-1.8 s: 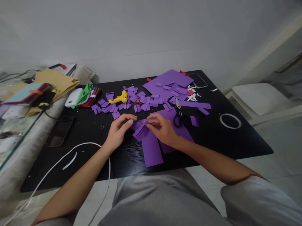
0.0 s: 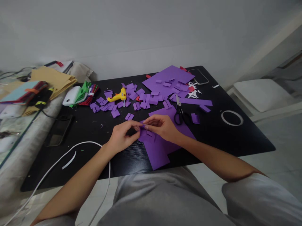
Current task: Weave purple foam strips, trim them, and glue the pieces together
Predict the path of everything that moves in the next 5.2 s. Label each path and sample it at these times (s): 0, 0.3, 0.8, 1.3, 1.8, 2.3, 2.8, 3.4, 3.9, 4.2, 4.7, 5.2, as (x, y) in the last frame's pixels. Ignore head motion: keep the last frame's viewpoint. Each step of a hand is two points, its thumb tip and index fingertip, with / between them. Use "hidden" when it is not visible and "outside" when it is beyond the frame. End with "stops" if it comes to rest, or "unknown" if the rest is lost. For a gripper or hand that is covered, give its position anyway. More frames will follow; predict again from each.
folded purple foam piece with flaps: (146, 133) (146, 133) (146, 133) (145, 132) (144, 131) (145, 128) (145, 129) (144, 139) (143, 135) (143, 137) (142, 139) (143, 148)
left hand: (141, 132)/(142, 126) (141, 132)/(144, 126) (141, 132)/(146, 127) (140, 131)/(144, 127) (139, 130)/(142, 126) (138, 131)/(140, 127) (138, 131)/(138, 129) (142, 136)/(141, 134) (140, 132)/(139, 133) (141, 134)/(141, 135) (142, 136)/(142, 138) (142, 143)/(142, 146)
right hand: (143, 128)/(143, 123) (143, 128)/(145, 124) (144, 131)/(145, 124) (145, 127)/(145, 123) (148, 130)/(144, 131) (146, 133)/(150, 129) (147, 130)/(148, 128) (149, 135)/(146, 137) (148, 132)/(146, 133) (146, 135)/(145, 134) (150, 137)/(145, 136) (148, 141)/(147, 144)

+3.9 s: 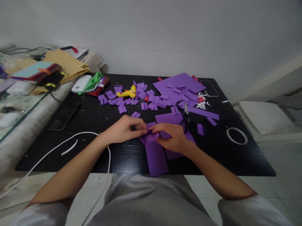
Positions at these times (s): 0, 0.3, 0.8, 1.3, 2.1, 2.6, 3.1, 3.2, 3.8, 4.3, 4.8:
folded purple foam piece with flaps: (150, 136) (149, 138) (148, 140) (148, 149) (147, 150) (146, 151) (146, 149) (146, 149) (150, 129) (149, 125) (149, 125)
left hand: (147, 133)/(145, 134) (148, 135)/(146, 135) (148, 137)/(147, 139) (147, 144)/(146, 147) (146, 145)/(147, 147) (145, 145)/(145, 147) (145, 144)/(145, 148) (143, 144)/(144, 148) (146, 132)/(146, 130) (149, 128)/(146, 119) (144, 124)/(146, 127)
right hand: (155, 135)/(153, 135) (152, 136)/(151, 136) (155, 140)/(151, 138) (154, 143)/(153, 146) (153, 146)/(150, 146) (150, 149)/(149, 147) (150, 149)/(149, 149) (151, 149)/(150, 149) (155, 132)/(153, 132) (151, 129)/(156, 120) (157, 124)/(156, 126)

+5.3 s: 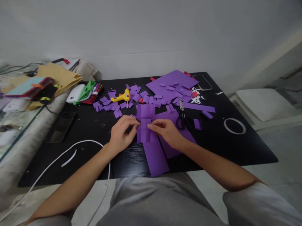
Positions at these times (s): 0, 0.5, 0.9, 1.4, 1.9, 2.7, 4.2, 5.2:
left hand: (136, 125)/(140, 125) (145, 126)/(142, 129) (147, 128)/(142, 130) (142, 123)/(136, 127) (145, 126)/(143, 128) (140, 121)/(139, 118) (138, 126)/(142, 124) (144, 126)/(141, 124)
right hand: (146, 126)/(148, 129) (146, 127)/(148, 130) (146, 127)/(148, 130) (149, 124)/(151, 126) (147, 125)/(149, 128) (149, 122)/(152, 124) (153, 120)/(150, 119) (148, 129)/(148, 124)

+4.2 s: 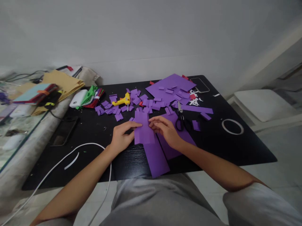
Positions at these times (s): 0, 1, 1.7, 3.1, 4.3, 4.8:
folded purple foam piece with flaps: (143, 127) (146, 131) (148, 132) (146, 133) (145, 134) (144, 134)
left hand: (138, 128)/(142, 126) (144, 128)/(142, 127) (144, 129)/(140, 127) (141, 127)/(142, 128) (145, 131)/(143, 132) (140, 126)/(138, 128)
right hand: (152, 122)/(150, 121) (148, 131)/(148, 127) (149, 130)/(149, 123) (151, 127)/(147, 130) (147, 134)/(147, 136) (146, 133)/(147, 135)

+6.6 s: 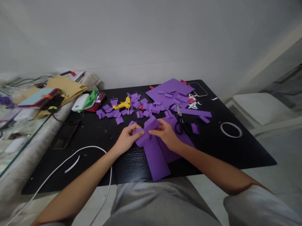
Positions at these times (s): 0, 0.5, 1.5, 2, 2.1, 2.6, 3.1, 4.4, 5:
folded purple foam piece with flaps: (147, 132) (144, 136) (143, 137) (142, 136) (142, 136) (143, 136) (144, 138) (146, 139) (144, 141)
left hand: (146, 132)/(142, 133) (145, 133)/(143, 132) (143, 136)/(144, 133) (143, 134)/(142, 134) (143, 134)/(142, 134) (143, 133)/(141, 131) (145, 138)/(141, 129) (140, 133)/(143, 134) (144, 133)/(142, 136)
right hand: (148, 132)/(152, 125) (145, 137)/(146, 130) (146, 136)/(146, 134) (149, 129)/(151, 130) (150, 128)/(152, 129) (147, 132)/(148, 132) (145, 138)/(146, 136) (146, 136)/(146, 138) (144, 141)/(144, 139)

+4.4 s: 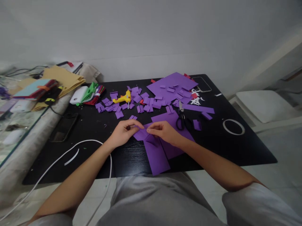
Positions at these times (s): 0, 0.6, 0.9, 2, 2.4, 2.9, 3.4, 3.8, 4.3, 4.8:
folded purple foam piece with flaps: (146, 134) (144, 136) (146, 133) (146, 131) (145, 131) (145, 131) (145, 129) (143, 127) (145, 128) (146, 129)
left hand: (140, 128)/(143, 129) (144, 128)/(142, 131) (135, 115)/(135, 120) (145, 131)/(144, 128) (143, 130)/(143, 129) (145, 132)/(145, 132) (144, 130)/(143, 132) (143, 124)/(141, 127) (147, 128)/(142, 128) (146, 129)/(142, 128)
right hand: (146, 131)/(147, 133) (144, 136)/(144, 134) (148, 132)/(149, 130) (149, 130)/(147, 127) (147, 129)/(146, 128) (146, 131)/(147, 130) (148, 125)/(151, 127) (143, 134)/(143, 127) (147, 127)/(149, 124) (147, 128)/(150, 127)

